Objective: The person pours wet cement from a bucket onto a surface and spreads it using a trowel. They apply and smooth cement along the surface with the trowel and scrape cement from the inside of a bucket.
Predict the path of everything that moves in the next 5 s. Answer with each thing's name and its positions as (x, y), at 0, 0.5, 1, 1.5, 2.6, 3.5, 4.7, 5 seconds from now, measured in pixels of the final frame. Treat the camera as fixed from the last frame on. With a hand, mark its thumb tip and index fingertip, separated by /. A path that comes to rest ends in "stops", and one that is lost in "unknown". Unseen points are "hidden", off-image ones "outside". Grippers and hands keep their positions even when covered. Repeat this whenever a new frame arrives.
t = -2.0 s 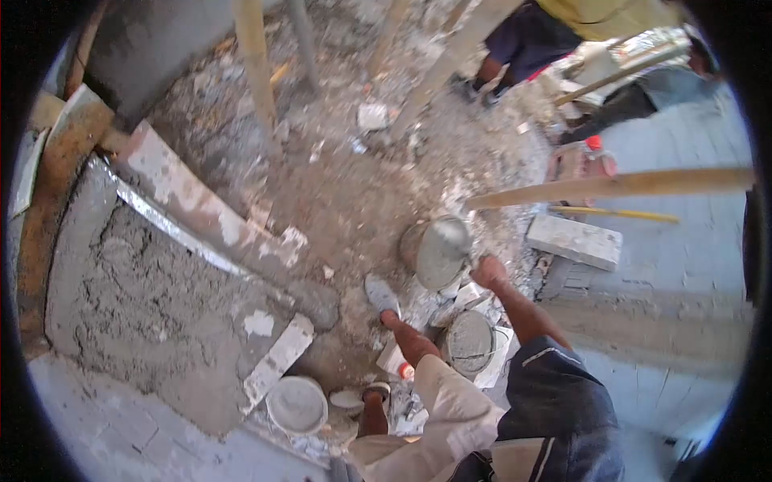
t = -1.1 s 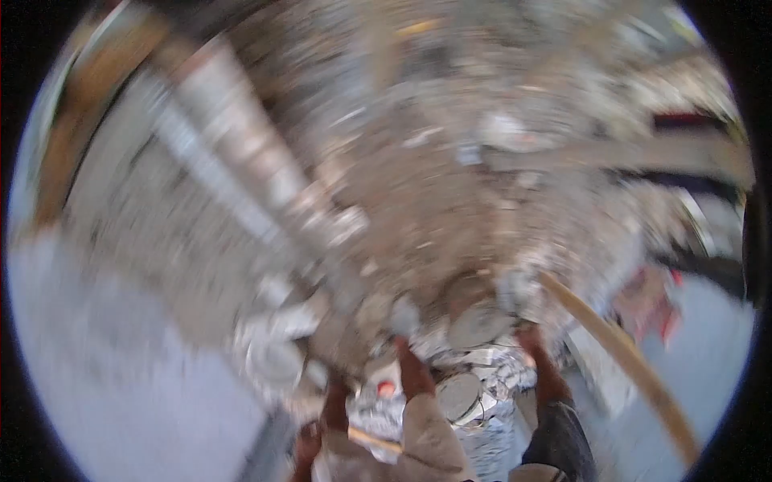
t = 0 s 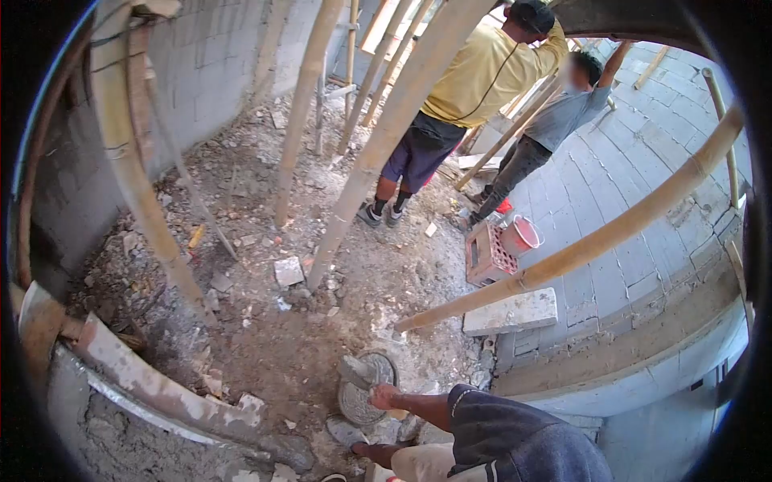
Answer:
metal trowel with wooden handle: (361, 375) (311, 467) outside (118, 476) hidden hidden outside outside
cement-coated orange bucket: (365, 389) (301, 481) outside outside hidden outside outside outside
left hand: (329, 469)/(320, 465) outside outside outside unknown
right hand: (366, 402)/(374, 396) outside outside (138, 481)/(132, 466) unknown

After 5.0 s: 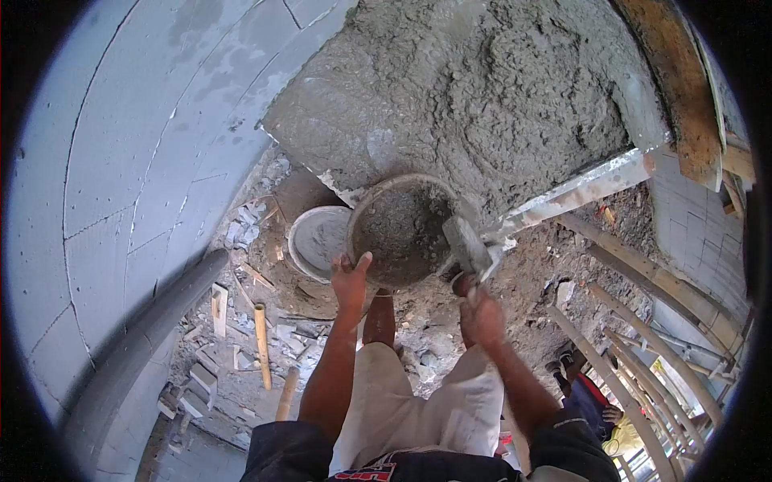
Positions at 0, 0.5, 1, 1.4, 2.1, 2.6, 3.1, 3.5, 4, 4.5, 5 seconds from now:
metal trowel with wooden handle: (468, 253) (454, 261) (442, 268) (464, 196) (318, 271) (443, 166) (292, 203) (299, 208) (313, 209) (346, 232) (304, 236)
cement-coated orange bucket: (404, 231) (444, 239) (453, 255) (373, 269) (299, 237) (296, 239) (280, 219) (282, 227) (295, 226) (289, 212) (314, 213)
left hand: (368, 257)/(352, 250) (428, 265)/(422, 257) (422, 271)/(414, 263) (342, 289)/(328, 279) (285, 281)/(277, 265) (251, 259)/(239, 248) (251, 248)/(239, 229) (231, 251)/(218, 236) (252, 256)/(240, 237) (279, 288)/(273, 267) (273, 255)/(256, 246)
right hand: (463, 302)/(476, 286) (488, 235)/(493, 230) (465, 311)/(463, 290) (479, 254)/(486, 236) (340, 313)/(340, 281) (442, 233)/(451, 218) (299, 245)/(300, 233) (326, 225)/(327, 211) (344, 226)/(341, 204) (357, 238)/(361, 222) (338, 296)/(331, 260)

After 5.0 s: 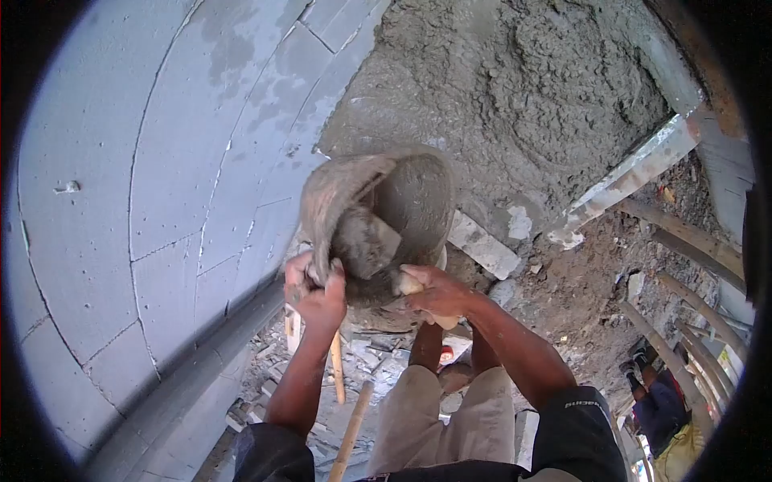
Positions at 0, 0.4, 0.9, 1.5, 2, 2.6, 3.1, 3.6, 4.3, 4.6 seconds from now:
metal trowel with wooden handle: (370, 247) (490, 196) (395, 173) (432, 187) (469, 218) (456, 268) (476, 303) (460, 280) (524, 233) (573, 325)
cement-coated orange bucket: (376, 223) (380, 211) (389, 199) (418, 204) (445, 236) (454, 246) (457, 234) (442, 241) (420, 259) (504, 292)
left hand: (339, 266)/(323, 258) (341, 229)/(328, 222) (333, 221)/(316, 198) (372, 240)/(347, 217) (451, 308)/(431, 290) (473, 330)/(460, 324) (516, 370)/(536, 373) (407, 284)/(398, 281) (398, 283)/(386, 275) (504, 321)/(495, 304)
right hand: (407, 303)/(399, 269) (491, 241)/(500, 227) (428, 204)/(430, 195) (473, 255)/(473, 233) (497, 263)/(494, 249) (509, 294)/(502, 276) (483, 315)/(479, 297) (489, 355)/(477, 331) (514, 277)/(526, 269) (547, 350)/(556, 346)

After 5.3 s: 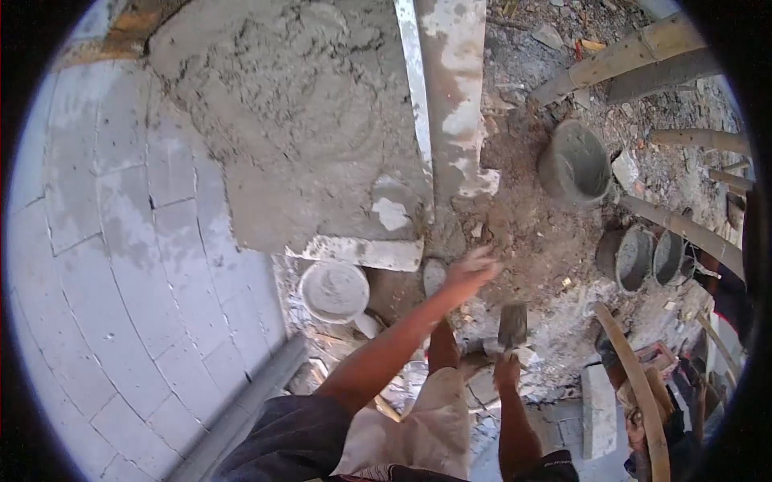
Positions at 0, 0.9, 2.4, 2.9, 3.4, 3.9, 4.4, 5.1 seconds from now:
metal trowel with wooden handle: (511, 330) (367, 166) (290, 246) (318, 185) (317, 146) (320, 210) (273, 237) (256, 247)
white bucket with wire handle: (334, 290) (330, 291) (289, 299) stops
left hand: (494, 273)/(491, 259) (299, 306)/(303, 310) (263, 335)/(272, 334) (303, 376)/(310, 375) (300, 360)/(307, 359) (300, 375)/(293, 367) (295, 377)/(289, 364) (300, 381)/(295, 370)
right hand: (497, 354)/(505, 355) (376, 190)/(384, 188) (294, 262)/(308, 268) (330, 222)/(348, 214) (330, 167)/(336, 154) (330, 246)/(339, 235) (272, 250)/(282, 262) (258, 267)/(267, 265)

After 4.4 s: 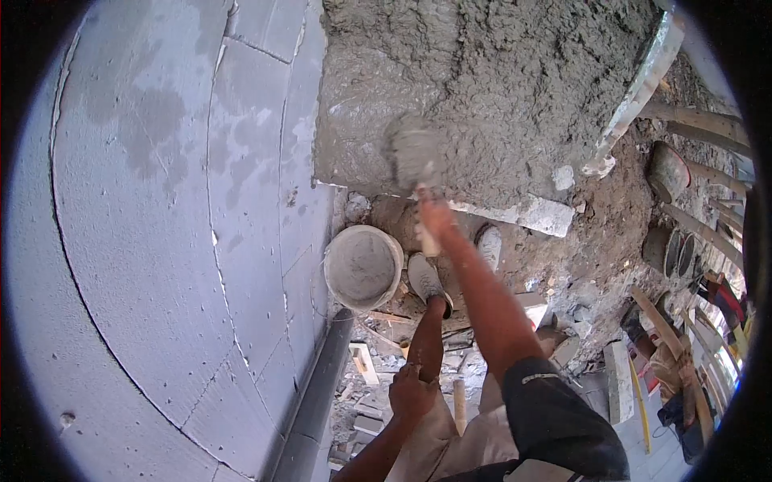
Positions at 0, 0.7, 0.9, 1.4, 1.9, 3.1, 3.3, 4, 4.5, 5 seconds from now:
metal trowel with wooden handle: (419, 166) (391, 177) (404, 152) (519, 189) (567, 198) (425, 92) (527, 129) (582, 172) (560, 221) (543, 176)
left hand: (435, 380)/(416, 363) (431, 384)/(416, 369) (434, 382)/(419, 372) (444, 380)/(429, 372) (458, 374)/(443, 369) (445, 351)/(429, 324) (433, 350)/(418, 327) (430, 347)/(417, 327) (440, 351)/(426, 334) (447, 354)/(433, 336)
right hand: (423, 186)/(420, 207) (398, 211)/(400, 209) (414, 184)/(422, 186) (518, 216)/(516, 223) (564, 221)/(563, 226) (453, 130)/(456, 136) (526, 154)/(529, 161) (586, 196)/(573, 202) (560, 247)/(554, 248) (536, 208)/(528, 208)

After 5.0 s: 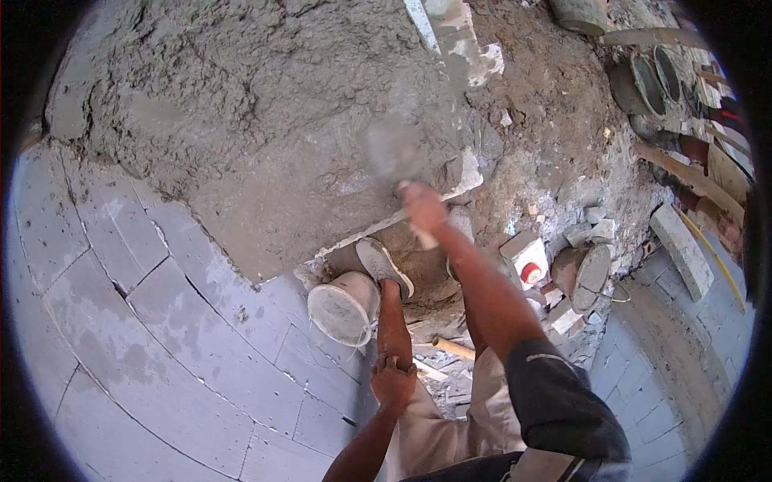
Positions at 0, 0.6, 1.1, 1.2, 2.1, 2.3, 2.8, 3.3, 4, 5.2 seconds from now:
metal trowel with wooden handle: (393, 157) (461, 192) (470, 182) (462, 177) (373, 213) (318, 256) (398, 191) (280, 261) (412, 193) (293, 204)
left hand: (412, 367)/(394, 357) (394, 370)/(377, 357) (390, 371)/(373, 358) (389, 371)/(375, 358) (392, 369)/(376, 357) (393, 369)/(377, 357) (391, 372)/(371, 359) (392, 375)/(384, 367) (404, 368)/(389, 359) (399, 367)/(385, 361)
right hand: (403, 197)/(405, 197) (452, 247)/(466, 240) (461, 215)/(456, 222) (454, 212)/(446, 219) (376, 247)/(383, 247) (335, 276)/(349, 273) (399, 223)/(395, 224) (287, 287)/(302, 281) (429, 228)/(440, 228) (298, 223)/(309, 234)

